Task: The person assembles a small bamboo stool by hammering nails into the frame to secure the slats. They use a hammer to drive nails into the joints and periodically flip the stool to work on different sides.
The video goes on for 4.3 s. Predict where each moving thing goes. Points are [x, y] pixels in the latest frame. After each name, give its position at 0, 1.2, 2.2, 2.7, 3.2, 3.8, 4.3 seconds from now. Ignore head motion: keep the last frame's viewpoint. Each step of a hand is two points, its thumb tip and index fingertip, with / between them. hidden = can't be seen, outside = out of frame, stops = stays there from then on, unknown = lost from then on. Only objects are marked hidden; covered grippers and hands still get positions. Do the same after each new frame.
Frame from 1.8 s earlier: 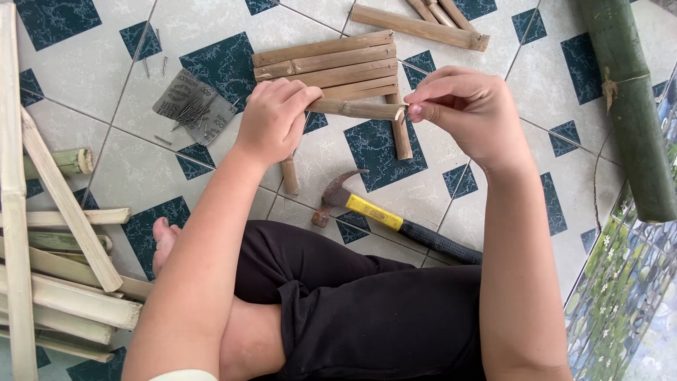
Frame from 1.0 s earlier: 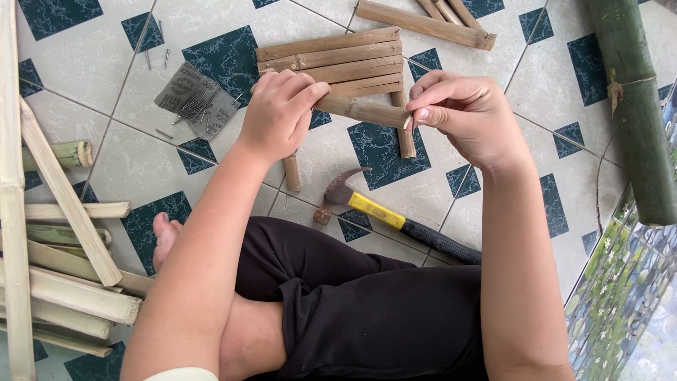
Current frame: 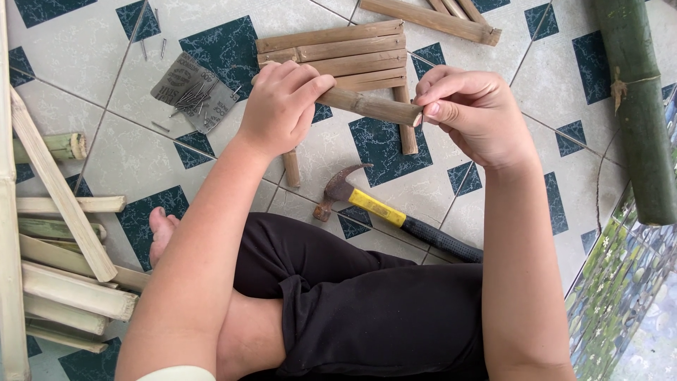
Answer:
small metal nail: [421, 116] [421, 118] [417, 108] [413, 112] [410, 115] stops
left hand: [314, 91]/[332, 80] [315, 94]/[331, 83] [326, 106]/[327, 91] stops
right hand: [426, 111]/[426, 100] [425, 109]/[424, 101] [416, 96]/[413, 91] [413, 104]/[412, 98] [409, 108]/[411, 100] stops

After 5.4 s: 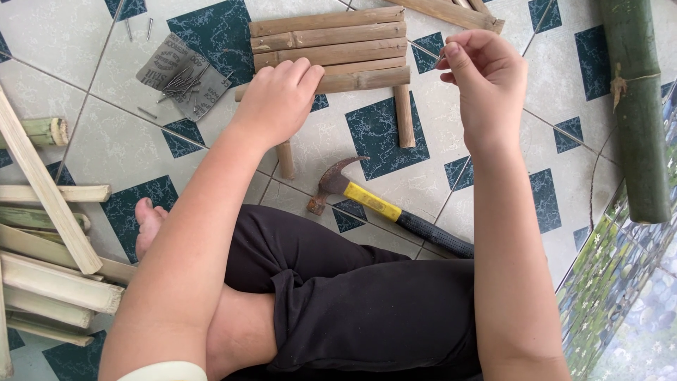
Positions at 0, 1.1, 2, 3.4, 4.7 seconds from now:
short brown bamboo slat: [324, 84] [340, 94] [336, 95] [383, 95] [367, 85]
claw hammer with yellow and black handle: [389, 211] [389, 211] [389, 211] [463, 181] [509, 116]
small metal nail: [437, 64] [427, 71] [420, 79] [355, 57] [423, 73]
left hand: [309, 88]/[316, 68] [335, 106]/[352, 78] [321, 109]/[337, 86] [356, 61]/[357, 57] [424, 72]/[421, 75]
right hand: [451, 46]/[447, 41] [435, 55]/[434, 50] [430, 71]/[430, 62] [455, 193]/[440, 171] [491, 100]/[506, 88]

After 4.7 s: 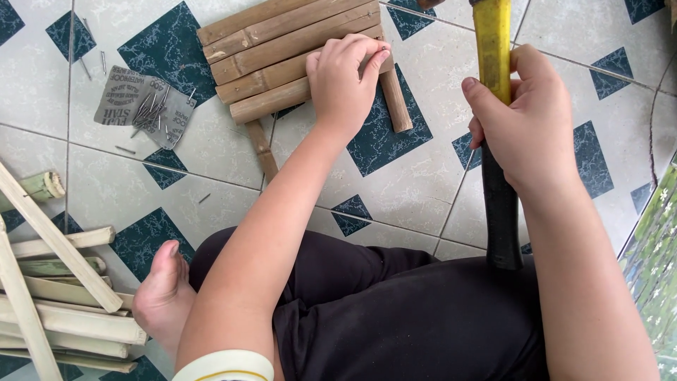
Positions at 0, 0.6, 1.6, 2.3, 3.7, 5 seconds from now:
short brown bamboo slat: [311, 88] [307, 82] [304, 82] [305, 79] [301, 84] [298, 82]
claw hammer with yellow and black handle: [496, 101] [474, 98] [451, 104] [451, 102] [437, 119] [433, 110]
right hand: [469, 83]/[490, 60] [452, 98]/[469, 82] [434, 103]/[457, 98] [436, 107]/[457, 96] [430, 116]/[451, 101] [429, 111]/[452, 102]

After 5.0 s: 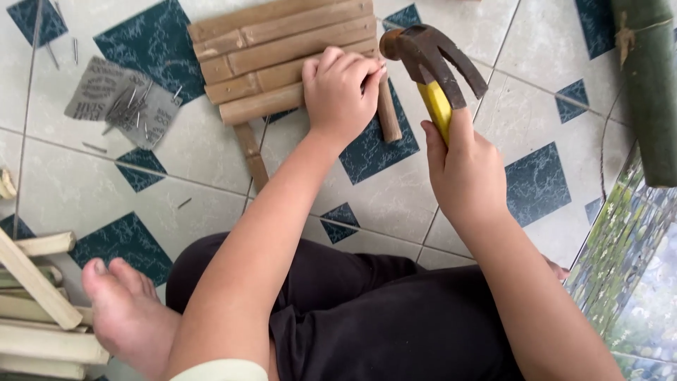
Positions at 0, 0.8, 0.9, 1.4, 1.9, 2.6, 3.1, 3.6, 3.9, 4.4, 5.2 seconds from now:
claw hammer with yellow and black handle: [446, 128] [446, 132] [439, 132] [437, 134] [438, 133] [446, 130] [446, 124] [440, 127] [431, 129] [441, 132] [477, 104]
left hand: [380, 65]/[376, 70] [379, 67]/[376, 71] [381, 69]/[378, 68] [379, 71]/[375, 67] [377, 72]/[370, 73] [376, 65]/[361, 69] [359, 71]/[365, 71] [360, 55]/[351, 12] [358, 53]/[350, 12] [355, 54]/[349, 10] [368, 66]/[389, 42]
right hand: [430, 128]/[451, 121] [431, 125]/[453, 114] [422, 129]/[443, 129] [420, 129]/[441, 130] [421, 130]/[442, 127] [431, 125]/[456, 107] [428, 122]/[448, 115] [424, 130]/[444, 125] [417, 128]/[435, 127] [427, 131]/[451, 118] [459, 96]/[472, 102]

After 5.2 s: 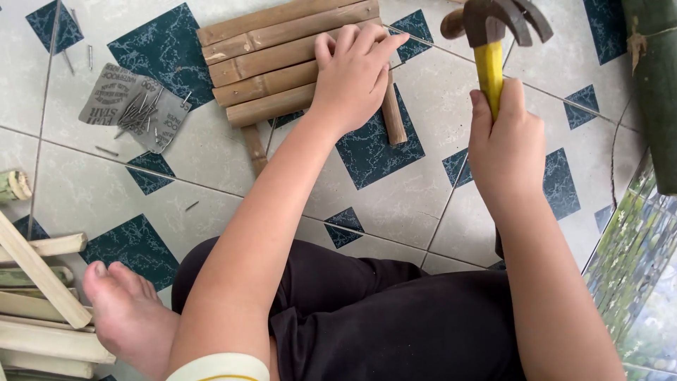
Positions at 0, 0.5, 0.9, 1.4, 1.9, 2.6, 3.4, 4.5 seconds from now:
claw hammer with yellow and black handle: [495, 102] [483, 101] [477, 100] [471, 100] [470, 101] [467, 102] [469, 103] [446, 116]
left hand: [382, 62]/[405, 37] [400, 58]/[405, 62] [391, 55]/[395, 53] [393, 57]/[405, 53] [389, 56]/[401, 52] [391, 58]/[402, 54] [388, 56]/[387, 60] [384, 58]/[376, 58]
right hand: [476, 93]/[490, 100] [465, 91]/[482, 95] [460, 89]/[477, 92] [453, 91]/[472, 94] [452, 91]/[472, 94] [451, 92]/[469, 95] [452, 92]/[471, 95] [429, 115]/[452, 114]

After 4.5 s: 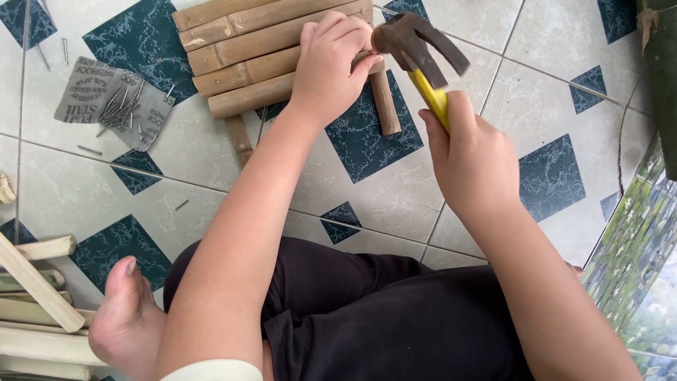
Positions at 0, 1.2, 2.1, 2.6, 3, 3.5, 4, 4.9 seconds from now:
claw hammer with yellow and black handle: [443, 113] [434, 123] [446, 118] [447, 116] [434, 124] stops
right hand: [425, 113]/[450, 111] [417, 125]/[441, 127] [430, 119]/[455, 110] [433, 120]/[455, 118] [418, 125]/[439, 124] [417, 127]/[440, 124] [420, 125]/[442, 122] [420, 127]/[446, 113]

